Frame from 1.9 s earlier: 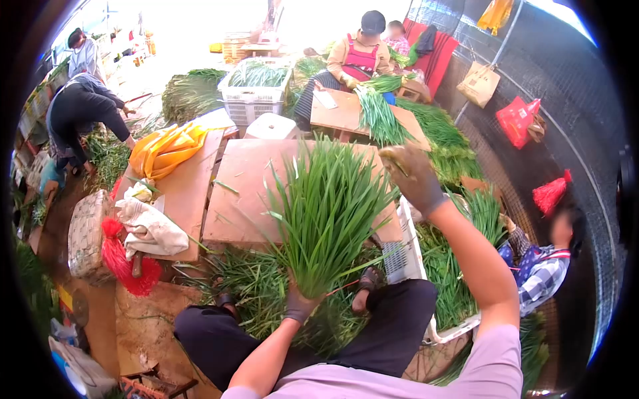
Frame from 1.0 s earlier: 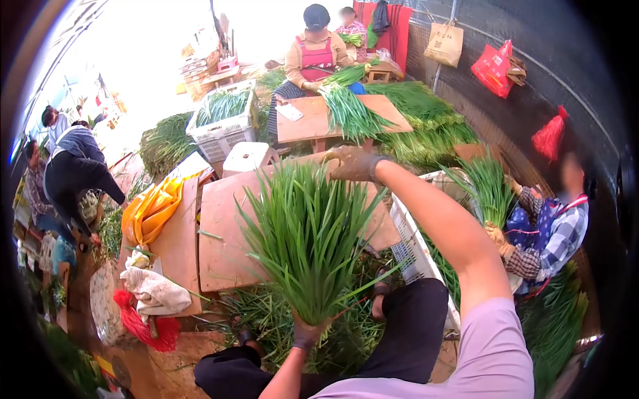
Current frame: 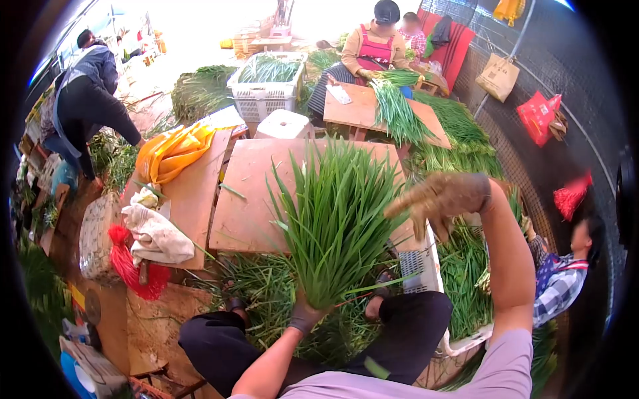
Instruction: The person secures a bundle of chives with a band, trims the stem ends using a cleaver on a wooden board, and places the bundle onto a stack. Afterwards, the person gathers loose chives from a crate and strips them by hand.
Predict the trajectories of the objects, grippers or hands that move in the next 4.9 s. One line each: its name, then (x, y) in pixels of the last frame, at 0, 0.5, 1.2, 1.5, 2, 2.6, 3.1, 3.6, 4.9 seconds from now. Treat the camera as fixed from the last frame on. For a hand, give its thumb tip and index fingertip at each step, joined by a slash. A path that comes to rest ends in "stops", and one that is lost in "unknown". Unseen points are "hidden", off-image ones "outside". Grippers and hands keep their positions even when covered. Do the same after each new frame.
right hand: (413, 217)/(398, 220) (353, 188)/(369, 185) (384, 309)/(380, 305) (343, 192)/(340, 185) (318, 174)/(319, 164) (354, 176)/(340, 164) (367, 190)/(370, 193) (323, 181)/(331, 183) (291, 126)/(290, 132)

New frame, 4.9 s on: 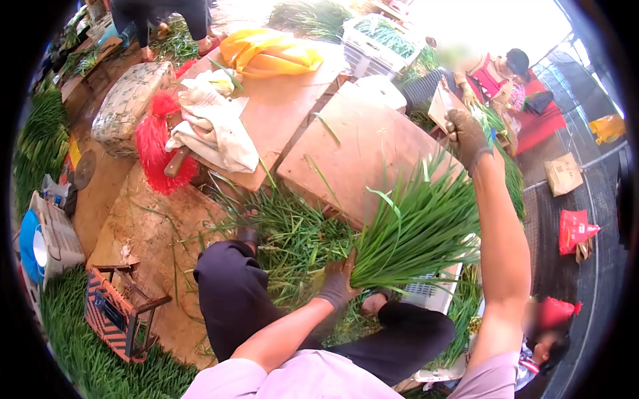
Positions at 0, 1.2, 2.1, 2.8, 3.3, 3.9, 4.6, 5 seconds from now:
left hand: (360, 285)/(352, 247) (368, 285)/(355, 247) (375, 286)/(361, 247) (374, 284)/(362, 249) (380, 287)/(364, 252) (374, 287)/(359, 248) stops
right hand: (449, 115)/(445, 119) (474, 113)/(473, 122) (483, 170)/(480, 165) (472, 181)/(471, 177) (531, 156)/(523, 158) (477, 164)/(477, 165) (466, 170)/(469, 169) (516, 152)/(522, 143)

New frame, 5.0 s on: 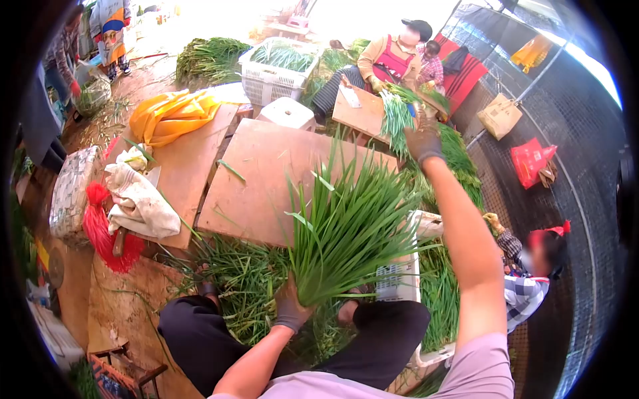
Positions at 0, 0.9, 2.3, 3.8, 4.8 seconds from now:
right hand: (414, 119)/(418, 108) (334, 193)/(345, 191) (349, 233)/(343, 220) (333, 245)/(333, 224) (313, 256)/(320, 252)

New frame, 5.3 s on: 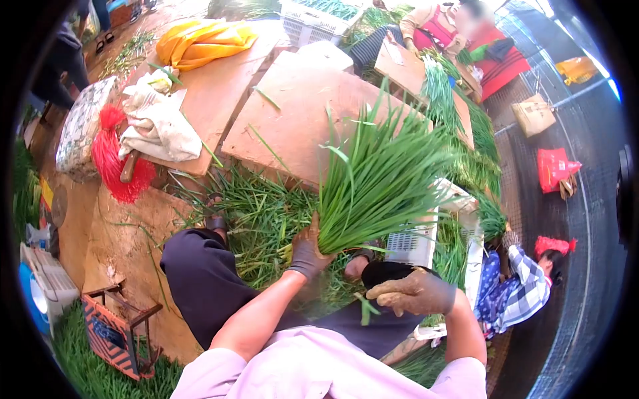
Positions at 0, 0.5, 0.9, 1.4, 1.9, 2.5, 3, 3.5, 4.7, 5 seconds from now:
bundle of green chives with red band: (374, 185) (377, 186) (362, 204) (402, 199) (378, 207) (397, 209) (392, 218) (384, 203) (394, 223) (385, 209)
left hand: (337, 250)/(314, 210) (342, 259)/(317, 216) (351, 262)/(349, 240) (343, 275)/(335, 217) (326, 286)/(326, 241) (332, 293)/(316, 253) (328, 296)/(318, 262) (322, 283)/(303, 243) (322, 300)/(312, 267) (322, 291)/(294, 247)
right hand: (384, 301)/(372, 298) (379, 305)/(372, 297) (415, 301)/(405, 294) (394, 323)/(377, 299) (481, 220)/(493, 198) (414, 270)/(439, 249) (475, 217)/(474, 217) (433, 316)/(432, 308) (481, 235)/(492, 234) (534, 204)/(536, 200)

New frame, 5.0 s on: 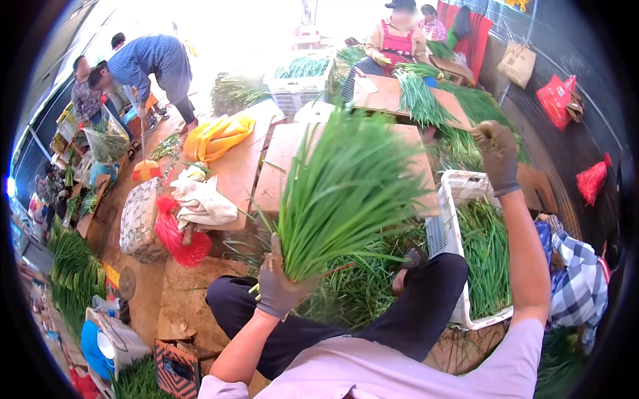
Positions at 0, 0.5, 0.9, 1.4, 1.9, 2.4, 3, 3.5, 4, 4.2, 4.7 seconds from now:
bundle of green chives with red band: (337, 201) (321, 189) (322, 193) (322, 192) (265, 175) (289, 167) (280, 171) (282, 170) (278, 171) stops
steel cleaver: hidden hidden (402, 172) (402, 172) (402, 172) (393, 160) (377, 145) (358, 139) (340, 139) (336, 137) (325, 143)
left hand: (317, 274)/(277, 236) (305, 264)/(273, 230) (305, 267)/(268, 230) (307, 269)/(272, 232) (279, 194)/(289, 191) (349, 207)/(346, 201) (335, 188)/(335, 150) (336, 178)/(331, 160) (332, 177)/(330, 160) (332, 175)/(331, 159) (328, 174)/(329, 160)
right hand: (475, 138)/(478, 133) (357, 182)/(352, 163) (423, 140)/(424, 133) (364, 181)/(368, 174) (406, 229)/(405, 210) (398, 203)/(400, 184) (362, 206)/(366, 191) (350, 202)/(355, 184) (344, 196)/(350, 180) (343, 192)/(348, 180) (343, 195)/(349, 194)

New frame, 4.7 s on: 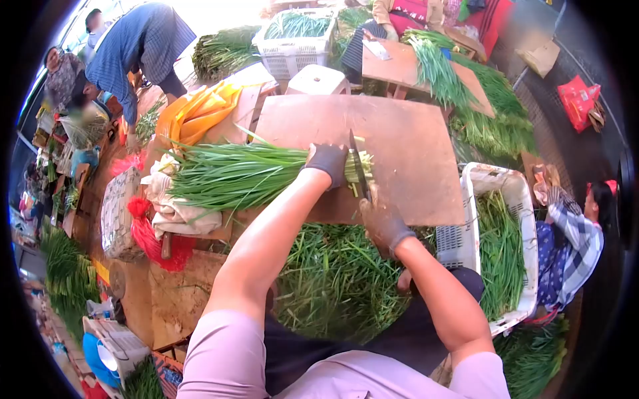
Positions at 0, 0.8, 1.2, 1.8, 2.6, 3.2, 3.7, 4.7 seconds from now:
bundle of green chives with red band: (268, 173) (271, 171) (262, 176) (168, 196) (163, 356) (134, 347) (143, 354) outside
steel cleaver: (358, 168) (366, 169) (372, 152) (361, 195) (378, 248) (315, 122) (317, 233) outside
left hand: (337, 172)/(339, 153) (344, 181)/(341, 154) (342, 195)/(338, 162) (114, 211)/(89, 157) unknown
right hand: (360, 207)/(366, 203) (353, 200)/(356, 191) (371, 189)/(368, 171) (379, 203)/(365, 189) (402, 243)/(389, 222) (327, 139)/(329, 133) (347, 242)/(328, 226) unknown

